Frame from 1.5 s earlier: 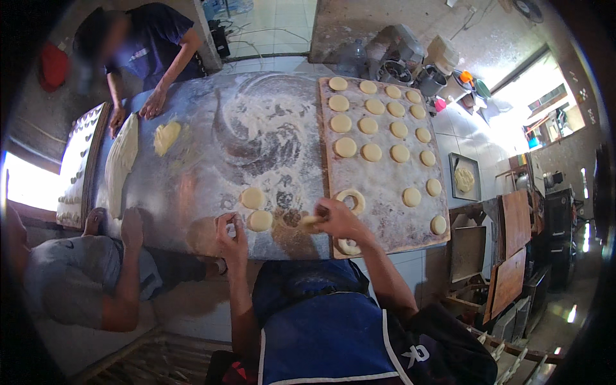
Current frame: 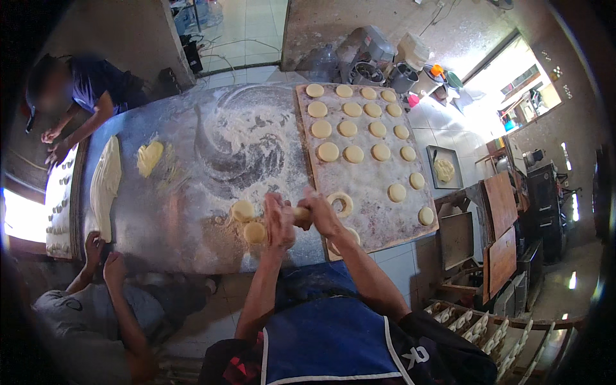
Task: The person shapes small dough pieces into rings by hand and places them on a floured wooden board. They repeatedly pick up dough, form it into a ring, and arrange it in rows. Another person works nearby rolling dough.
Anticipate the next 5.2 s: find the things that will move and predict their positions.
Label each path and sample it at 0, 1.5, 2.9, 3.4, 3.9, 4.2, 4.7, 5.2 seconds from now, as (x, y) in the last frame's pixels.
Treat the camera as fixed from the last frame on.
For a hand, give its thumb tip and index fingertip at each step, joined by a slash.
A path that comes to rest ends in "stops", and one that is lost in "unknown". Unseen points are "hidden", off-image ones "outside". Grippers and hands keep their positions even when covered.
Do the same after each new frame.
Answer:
dough piece shaped into a ring: (299, 214) (359, 221) (381, 233) stops
dough piece shaped into a ring: (397, 193) (397, 193) (391, 194) (295, 225) (295, 223) (293, 223) (298, 220) (336, 216)
left hand: (285, 205)/(281, 199) (351, 211)/(348, 214) (296, 227)/(291, 222) (230, 245)/(227, 244) (295, 229)/(294, 224) (292, 226)/(290, 224) (296, 220)/(284, 207) (319, 212)/(318, 200)
right hand: (303, 191)/(298, 212) (362, 215)/(359, 228) (390, 195)/(394, 189) (300, 224)/(304, 212) (298, 228)/(302, 217) (296, 228)/(305, 206) (303, 227)/(312, 196) (351, 200)/(339, 213)

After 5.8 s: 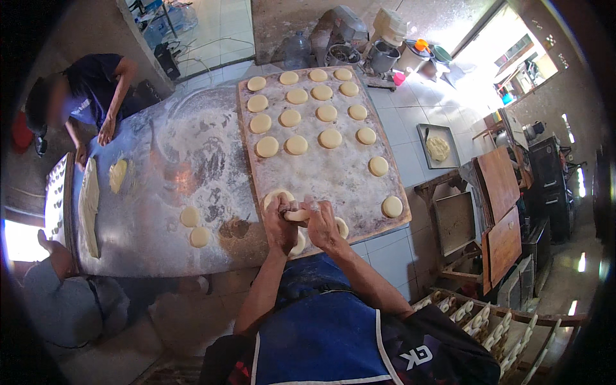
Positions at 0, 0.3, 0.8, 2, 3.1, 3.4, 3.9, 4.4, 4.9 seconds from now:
dough piece shaped into a ring: (297, 215) (312, 217) (321, 203) (319, 189) stops
dough piece shaped into a ring: (392, 206) (392, 206) (392, 206) (372, 211) (234, 220) (240, 227) (260, 210) (284, 217) (306, 222)
left hand: (276, 199)/(285, 206) (306, 203)/(303, 210) (302, 187)/(303, 192) (181, 241)/(179, 237) (234, 224)/(237, 219) (240, 227)/(238, 218) (243, 202)/(247, 199) (274, 202)/(282, 206) (296, 209)/(296, 201)
right hand: (303, 200)/(299, 212) (321, 200)/(314, 219) (326, 205)/(327, 201) (367, 211)/(373, 204) (237, 226)/(242, 208) (243, 235)/(239, 209) (273, 194)/(262, 205) (286, 207)/(291, 220) (309, 215)/(310, 220)

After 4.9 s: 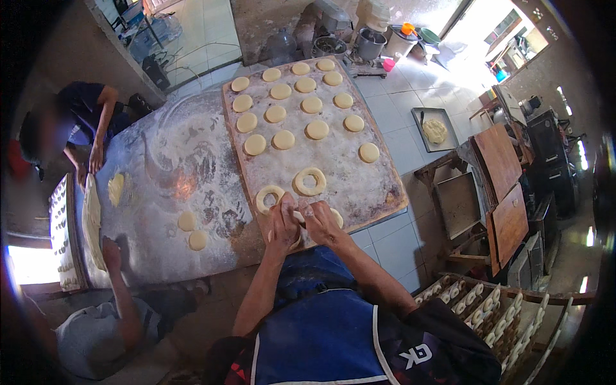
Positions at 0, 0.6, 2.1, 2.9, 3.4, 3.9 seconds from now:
dough piece shaped into a ring: (298, 216) (348, 214) (361, 210) stops
dough piece shaped into a ring: (369, 152) (369, 152) (216, 238) (216, 236) (241, 223) (269, 214)
left hand: (288, 204)/(287, 196) (342, 202)/(338, 194) (185, 258)/(182, 256) (215, 233)/(212, 224) (222, 212)/(229, 213) (252, 200)/(263, 201)
right hand: (299, 208)/(302, 213) (353, 213)/(355, 212) (220, 234)/(221, 223) (218, 246)/(217, 221) (253, 209)/(245, 219) (269, 207)/(273, 206)

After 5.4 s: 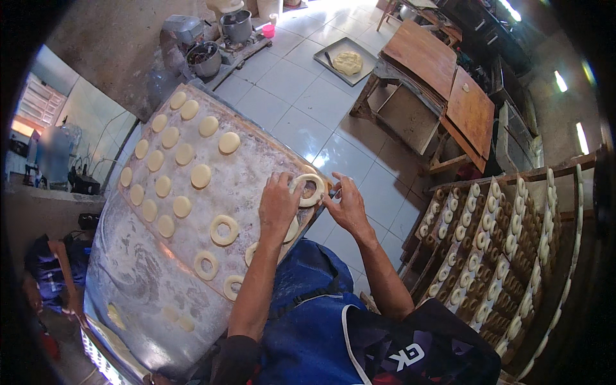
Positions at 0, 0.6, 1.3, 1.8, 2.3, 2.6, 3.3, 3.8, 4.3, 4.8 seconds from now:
dough piece shaped into a ring: (170, 314) (171, 313) (175, 308) (173, 322) (180, 307) (188, 296) (218, 254) (243, 216) (249, 201) (246, 202)
left hand: (298, 183)/(291, 177) (172, 310)/(164, 310) (179, 309)/(177, 301) (178, 315)/(169, 305) (170, 301)/(174, 296) (178, 290)/(185, 286) (205, 241)/(216, 239) (237, 211)/(229, 200) (247, 196)/(236, 191) (196, 324)/(184, 321)
right hand: (323, 198)/(335, 175) (317, 205)/(312, 190) (181, 311)/(175, 300) (179, 332)/(160, 312) (170, 302)/(186, 298) (182, 297)/(189, 288) (214, 250)/(229, 246) (241, 210)/(251, 208) (273, 216)/(265, 196) (249, 245)/(239, 232)

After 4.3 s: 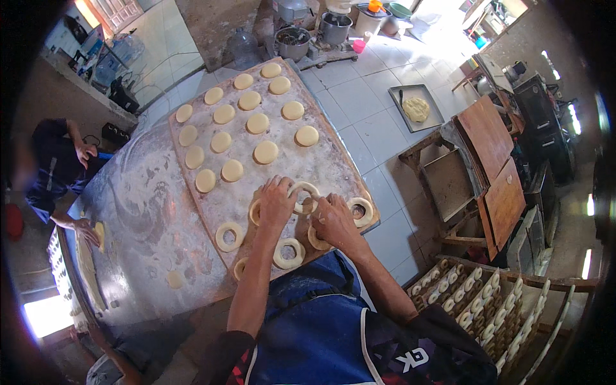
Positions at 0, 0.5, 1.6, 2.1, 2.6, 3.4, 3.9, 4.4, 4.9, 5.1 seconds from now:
dough piece shaped into a ring: (175, 279) (176, 279) (177, 286) (200, 260) (247, 235) (335, 196) (343, 181) (339, 183) stops
dough piece shaped into a ring: (307, 136) (307, 136) (307, 136) (307, 136) (307, 136) (307, 136) (307, 136) (303, 136) (279, 182) (207, 238)
round dough disc: (266, 152) (266, 152) (266, 152) (266, 152) (266, 152) (266, 152) (266, 152) (264, 151) (249, 171) (178, 247)
left hand: (300, 192)/(292, 182) (183, 283)/(172, 275) (190, 284)/(182, 267) (187, 247)/(197, 247) (239, 221)/(241, 219) (318, 183)/(317, 181) (332, 171)/(324, 166) (265, 151)/(255, 138) (255, 175)/(241, 162) (182, 246)/(165, 236)
right hand: (317, 221)/(319, 200) (285, 238)/(282, 221) (177, 275)/(177, 258) (206, 245)/(211, 246) (251, 232)/(253, 227) (335, 194)/(335, 197) (357, 190)/(373, 168) (305, 145)/(300, 132) (282, 187)/(280, 173) (218, 242)/(212, 232)

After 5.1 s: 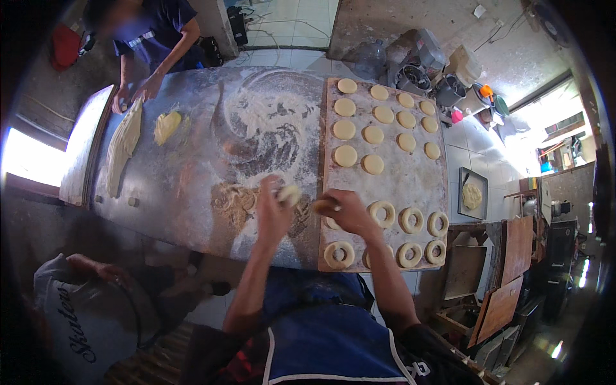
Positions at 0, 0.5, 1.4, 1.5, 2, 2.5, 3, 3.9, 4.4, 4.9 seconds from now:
dough piece shaped into a ring: (323, 205) (291, 201) (320, 209) (325, 207) (358, 210) (403, 211) (440, 202) (436, 190) stops
round dough disc: (289, 195) (242, 207) stops
round dough disc: (345, 156) (345, 156) (345, 156) (345, 156) (345, 156) (345, 156) (345, 156) (340, 154) (304, 190) (259, 198)
round dough disc: (373, 164) (373, 164) (373, 164) (373, 164) (373, 164) (373, 164) (373, 164) (373, 163) (358, 177) (282, 174)
left hand: (289, 196)/(280, 176) (288, 209)/(283, 196) (303, 191)/(303, 189) (317, 192)/(316, 194) (338, 187)/(349, 195) (390, 187)/(391, 197) (428, 191)/(427, 178) (335, 155)/(326, 144) (305, 193)/(297, 182) (274, 194)/(262, 182)
right hand: (324, 213)/(323, 202) (299, 205)/(304, 194) (333, 190)/(321, 200) (326, 194)/(326, 205) (365, 200)/(364, 215) (420, 201)/(402, 209) (442, 204)/(443, 200) (378, 172)/(384, 154) (359, 179)/(361, 167) (290, 176)/(293, 167)

